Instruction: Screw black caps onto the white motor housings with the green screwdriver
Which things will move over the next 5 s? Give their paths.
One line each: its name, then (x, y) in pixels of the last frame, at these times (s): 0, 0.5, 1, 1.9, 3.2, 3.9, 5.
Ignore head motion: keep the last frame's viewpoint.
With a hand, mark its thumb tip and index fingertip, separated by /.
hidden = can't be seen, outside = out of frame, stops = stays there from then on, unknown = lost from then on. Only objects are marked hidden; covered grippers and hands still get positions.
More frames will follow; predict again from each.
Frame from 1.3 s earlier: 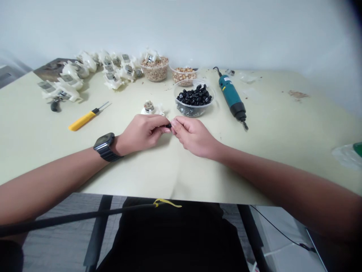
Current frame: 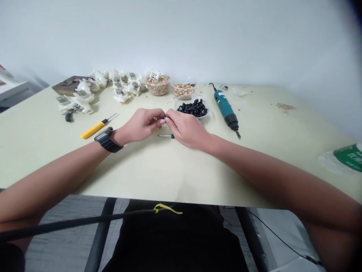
small black cap: (164, 118) (163, 117) (164, 120) (167, 124) (165, 122) (167, 124) (166, 125)
left hand: (167, 123)/(160, 126) (157, 123)/(160, 123) (170, 128)/(160, 132) (169, 128)/(161, 131) (165, 125)/(160, 127) (172, 120)/(164, 132) (172, 118)/(167, 136)
right hand: (167, 119)/(167, 123) (164, 113)/(172, 124) (165, 121)/(170, 127) (166, 121)/(172, 128) (164, 114)/(173, 129) (170, 123)/(168, 128) (175, 124)/(170, 130)

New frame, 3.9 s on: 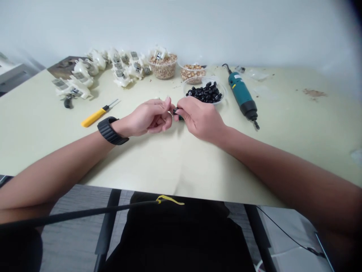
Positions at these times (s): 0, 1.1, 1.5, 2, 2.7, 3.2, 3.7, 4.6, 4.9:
small black cap: (175, 112) (173, 113) (176, 111) (177, 112) (172, 108) (178, 103) stops
white motor housing: hidden (159, 101) (159, 101) (159, 101) (159, 101) (159, 101) (160, 109) stops
left hand: (181, 106)/(171, 121) (182, 104)/(174, 126) (182, 116)/(170, 126) (179, 116)/(171, 124) (167, 110)/(169, 114) (164, 97)/(162, 98) (162, 119)/(169, 102) (156, 110)/(166, 98) (157, 116)/(164, 103)
right hand: (178, 110)/(175, 117) (184, 112)/(178, 119) (181, 110)/(177, 113) (182, 110)/(181, 120) (176, 105)/(179, 114) (177, 104)/(182, 105) (180, 107)/(179, 105) stops

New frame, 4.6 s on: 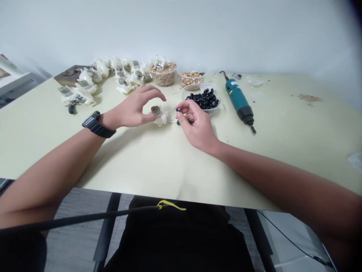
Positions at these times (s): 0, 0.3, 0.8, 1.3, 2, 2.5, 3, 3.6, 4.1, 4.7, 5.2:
small black cap: (178, 110) (178, 111) (177, 111) (174, 114) (175, 115) (175, 121) (176, 120) (174, 107) (173, 108) (166, 107) (168, 106)
white motor housing: (158, 116) (159, 116) (159, 113) (160, 114) (159, 114) (165, 116) (167, 118) (167, 111) (178, 114) (179, 115) (181, 116)
left hand: (156, 116)/(166, 104) (157, 121)/(164, 109) (163, 121)/(165, 106) (167, 125)/(168, 106) (164, 124)/(167, 106) (168, 127)/(174, 105) (175, 123)/(176, 118) (177, 116)/(174, 106) (177, 118)/(175, 107) (175, 116)/(167, 108) (176, 115)/(169, 108)
right hand: (178, 114)/(177, 111) (178, 114)/(176, 112) (177, 115)/(176, 111) (175, 117)/(173, 112) (173, 121)/(170, 113) (173, 125)/(171, 121) (172, 124)/(175, 121) (171, 123)/(168, 105) (173, 120)/(171, 107) (175, 121)/(170, 107) (177, 121)/(171, 106)

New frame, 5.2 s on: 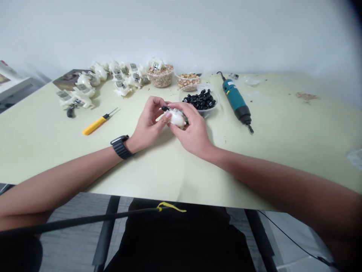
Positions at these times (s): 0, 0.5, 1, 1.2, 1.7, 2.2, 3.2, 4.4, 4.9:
small black cap: (165, 108) (164, 108) (163, 110) (162, 110) (157, 103) (152, 104) (160, 117) (161, 119) (162, 120)
white motor housing: (176, 118) (177, 117) (175, 119) (174, 119) (169, 115) (160, 119) (162, 132) (163, 135) (164, 137)
left hand: (173, 117)/(165, 109) (173, 116)/(165, 108) (171, 115)/(163, 110) (170, 115)/(162, 109) (165, 108)/(158, 103) (158, 110)/(155, 105) (163, 123)/(165, 117) (163, 125)/(165, 120) (164, 125)/(167, 122)
right hand: (174, 122)/(167, 108) (174, 122)/(167, 109) (172, 122)/(165, 110) (171, 123)/(165, 109) (167, 124)/(165, 105) (185, 125)/(187, 125) (182, 127)/(184, 127) (184, 125)/(188, 130) (181, 128)/(189, 131)

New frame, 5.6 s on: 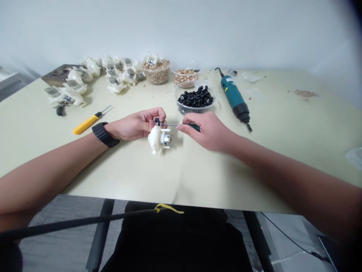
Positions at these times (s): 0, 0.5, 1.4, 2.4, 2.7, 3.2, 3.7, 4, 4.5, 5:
small black cap: (157, 120) (157, 123) (158, 124) (166, 108) (163, 107) (158, 105) (162, 108) (162, 110) (164, 115) (163, 115)
white motor housing: (159, 138) (159, 140) (160, 142) (172, 123) (168, 122) (160, 120) (160, 122) (161, 123) (163, 128) (164, 129)
green-handled screwdriver: (187, 126) (187, 126) (183, 127) (193, 116) (189, 118) (189, 115) (185, 119) (185, 120) (184, 123) (183, 124)
left hand: (159, 127)/(161, 122) (160, 129)/(162, 124) (161, 130)/(163, 126) (167, 114)/(180, 116) (180, 138)/(179, 117) (164, 136)/(168, 114) (161, 138)/(167, 118) (163, 138)/(169, 121) (165, 143)/(167, 124) (168, 142)/(167, 124)
right hand: (175, 127)/(187, 132) (175, 128)/(188, 131) (171, 128)/(186, 135) (172, 128)/(181, 122) (168, 131)/(177, 123) (183, 118)/(183, 121) (182, 123)/(178, 123) (182, 124)/(178, 122) (178, 123)/(187, 131) (176, 123)/(183, 133)

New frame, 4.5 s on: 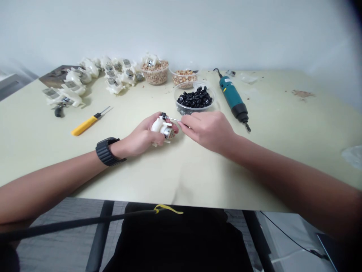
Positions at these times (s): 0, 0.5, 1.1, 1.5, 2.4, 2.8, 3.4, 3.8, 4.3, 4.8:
left hand: (165, 143)/(167, 125) (168, 143)/(166, 125) (168, 144)/(168, 126) (166, 143)/(168, 126) (161, 140)/(167, 122) (158, 140)/(167, 123) (157, 138)/(165, 124) (157, 138)/(164, 124) (162, 143)/(167, 127) (165, 143)/(168, 126)
right hand: (178, 124)/(186, 131) (175, 124)/(182, 133) (178, 125)/(189, 133) (175, 125)/(185, 136) (178, 122)/(185, 131) (182, 126)/(180, 124) (181, 128)/(179, 126) (181, 127)/(178, 127) (179, 126)/(184, 132) (176, 124)/(185, 135)

